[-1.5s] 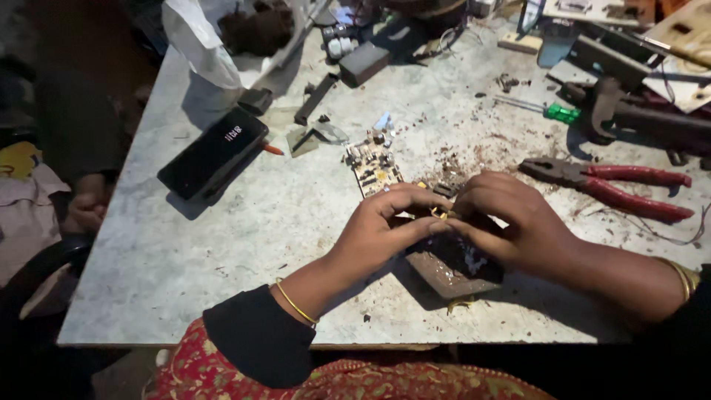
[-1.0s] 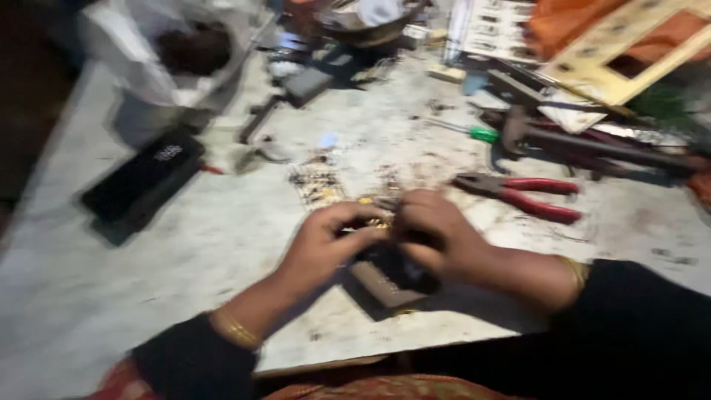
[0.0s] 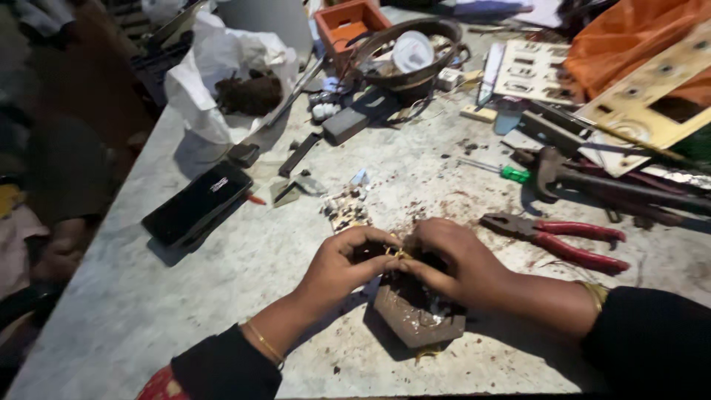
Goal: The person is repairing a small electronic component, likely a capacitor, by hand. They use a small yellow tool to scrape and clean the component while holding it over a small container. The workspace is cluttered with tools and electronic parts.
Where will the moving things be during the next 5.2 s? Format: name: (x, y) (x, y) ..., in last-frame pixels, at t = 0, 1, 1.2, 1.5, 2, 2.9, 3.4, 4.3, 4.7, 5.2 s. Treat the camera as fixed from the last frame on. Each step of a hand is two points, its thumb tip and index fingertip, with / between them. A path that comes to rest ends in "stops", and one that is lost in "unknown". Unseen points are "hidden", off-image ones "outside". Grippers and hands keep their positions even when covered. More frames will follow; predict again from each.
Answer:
small yellow copper-wound coil: (396, 253) (401, 249) (404, 249) (403, 261) (403, 259) (402, 255) (393, 232) stops
left hand: (389, 261)/(395, 245) (395, 262)/(402, 249) (398, 257)/(404, 242) (373, 230)/(374, 218) (408, 302)/(403, 237) (395, 266)/(403, 238) (386, 243)/(380, 229) (387, 260)/(389, 242) (391, 249)/(392, 233) (389, 250)/(392, 234)
right hand: (407, 268)/(417, 253) (417, 269)/(423, 256) (421, 276)/(418, 264) (422, 278)/(418, 263) (420, 273)/(412, 250) (429, 274)/(415, 253) (421, 395)/(359, 324) outside (446, 187)/(488, 111) (407, 267)/(399, 223)

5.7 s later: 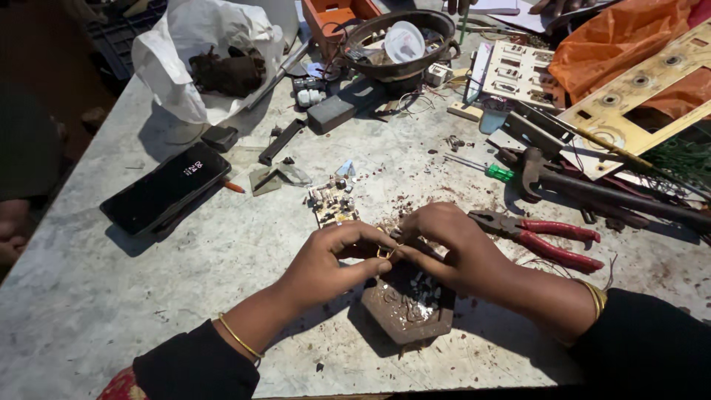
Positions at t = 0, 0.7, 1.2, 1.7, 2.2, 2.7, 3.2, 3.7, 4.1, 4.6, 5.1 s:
small yellow copper-wound coil: (386, 253) (388, 254) (393, 256) (392, 255) (391, 248) (375, 248) (325, 205) (348, 210) (368, 226) (382, 234) (380, 230)
strip of yellow tape: hidden hidden hidden hidden (403, 249) (397, 265) (403, 258) (461, 259) (513, 260) stops
left hand: (384, 269)/(390, 249) (383, 270)/(395, 246) (386, 266)/(392, 246) (386, 264)/(373, 248) (382, 260)/(393, 242) (382, 262)/(371, 241) (338, 207)/(327, 198) (338, 205)/(360, 199) (357, 224)/(367, 207) (373, 234)/(382, 217) (369, 232)/(382, 219)
right hand: (404, 257)/(404, 236) (407, 257)/(407, 243) (411, 268)/(405, 249) (412, 291)/(408, 277) (412, 261)/(413, 255) (408, 282)/(414, 275) (413, 266)/(418, 261) (420, 224)/(414, 211) (410, 238)/(400, 223) (397, 256)/(392, 231) (404, 246)/(395, 233)

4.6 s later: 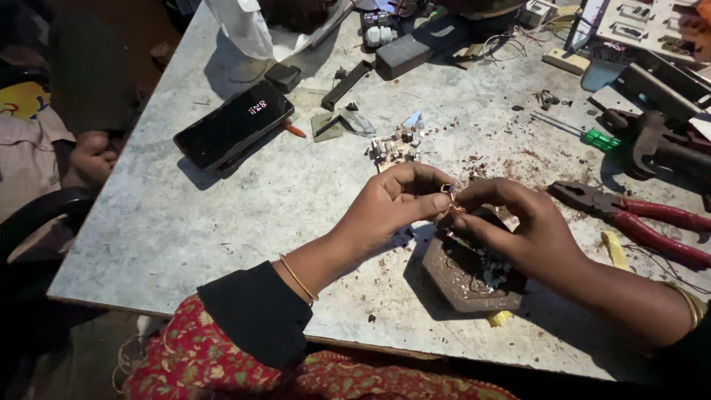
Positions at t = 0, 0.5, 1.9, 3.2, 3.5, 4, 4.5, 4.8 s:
small yellow copper-wound coil: (450, 200) (448, 196) (367, 134) (404, 158) (377, 136) (367, 130) (374, 136) (419, 187)
left hand: (441, 199)/(452, 182) (436, 197)/(452, 183) (360, 131)/(371, 124) (423, 164)/(422, 149) (376, 140)/(377, 130) (362, 132)/(362, 124) (372, 141)/(377, 122) (415, 191)/(421, 177)
right hand: (463, 226)/(460, 198) (473, 216)/(464, 200) (481, 198)/(482, 181) (465, 303)/(448, 288) (451, 282)/(438, 268) (467, 220)/(465, 197) (496, 179)/(489, 162) (539, 135)/(539, 123)

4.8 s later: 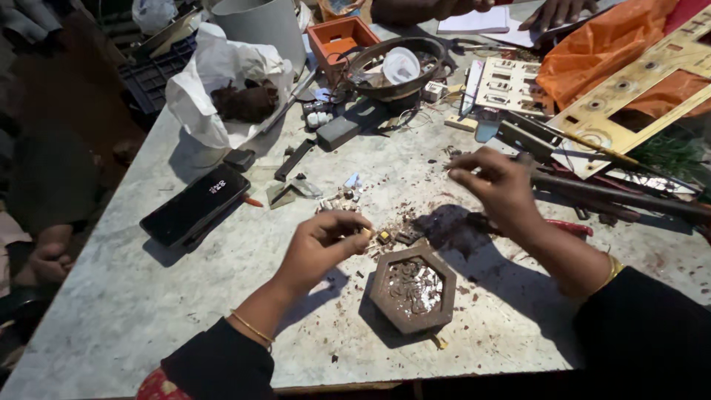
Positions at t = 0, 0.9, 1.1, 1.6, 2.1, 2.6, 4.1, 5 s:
small yellow copper-wound coil: (366, 233) (354, 216) (340, 206) (390, 248) (391, 243) (374, 232) (383, 241) (379, 238)
left hand: (362, 237)/(366, 224) (353, 222)/(356, 212) (339, 211)/(343, 201) (386, 256)/(393, 244) (386, 251)/(389, 238) (373, 239)/(376, 225) (383, 252)/(382, 237) (379, 248)/(377, 235)
right hand: (451, 181)/(449, 172) (430, 236)/(410, 215) (430, 233)/(417, 218) (440, 210)/(428, 216) (422, 238)/(410, 223) (434, 263)/(432, 240) (415, 249)/(433, 247) (418, 255)/(432, 246)

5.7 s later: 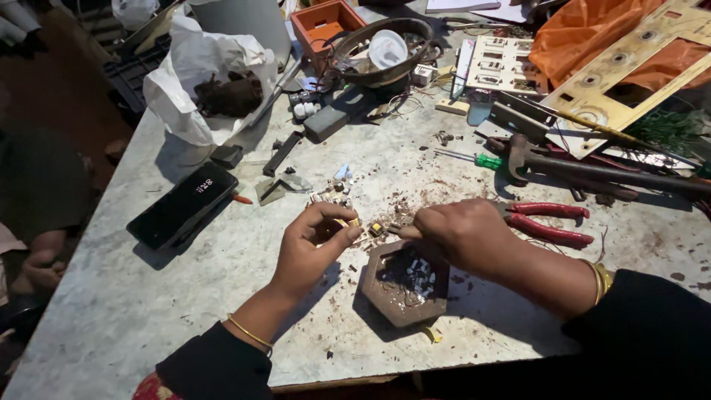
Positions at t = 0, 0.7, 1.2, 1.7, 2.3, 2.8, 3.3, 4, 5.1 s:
small yellow copper-wound coil: (353, 223) (351, 218) (369, 215) (367, 214) (374, 244) (365, 239) (374, 248) (380, 230) (380, 233)
left hand: (355, 233)/(352, 218) (355, 227)/(351, 215) (370, 223)/(368, 212) (369, 220)/(368, 208) (375, 251)/(376, 232) (358, 245)/(357, 230) (374, 254)/(374, 237) (381, 239)/(378, 226) (380, 243)/(378, 226)
right hand: (409, 239)/(426, 231) (431, 235)/(397, 203) (400, 238)/(426, 230) (419, 233)/(429, 221) (429, 213)/(405, 202) (428, 249)/(398, 247) (415, 244)/(387, 220) (422, 201)/(432, 196) (424, 203)/(418, 200)

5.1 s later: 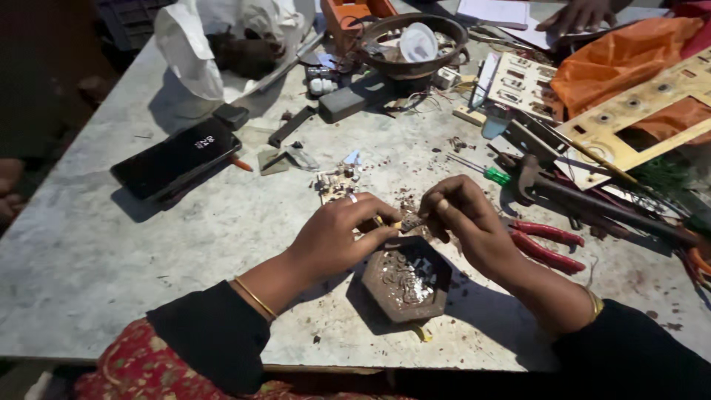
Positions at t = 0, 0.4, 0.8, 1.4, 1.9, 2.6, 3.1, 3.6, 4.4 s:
small yellow copper-wound coil: (396, 226) (395, 226) (396, 223) (412, 221) (413, 223) (402, 221) (397, 212) (404, 219) (396, 207)
left hand: (394, 235)/(394, 219) (392, 236)/(394, 220) (396, 232)/(396, 217) (407, 228)/(412, 213) (411, 229)/(415, 216) (395, 227)/(399, 213) (393, 218)/(391, 204) (399, 226)/(401, 215) (394, 214)/(396, 200)
right hand: (440, 203)/(434, 200) (448, 201)/(445, 193) (438, 215)/(427, 198) (436, 219)/(434, 200) (438, 222)/(439, 205) (416, 236)/(424, 199) (428, 220)/(421, 210) (472, 168)/(455, 186) (427, 228)/(428, 211)

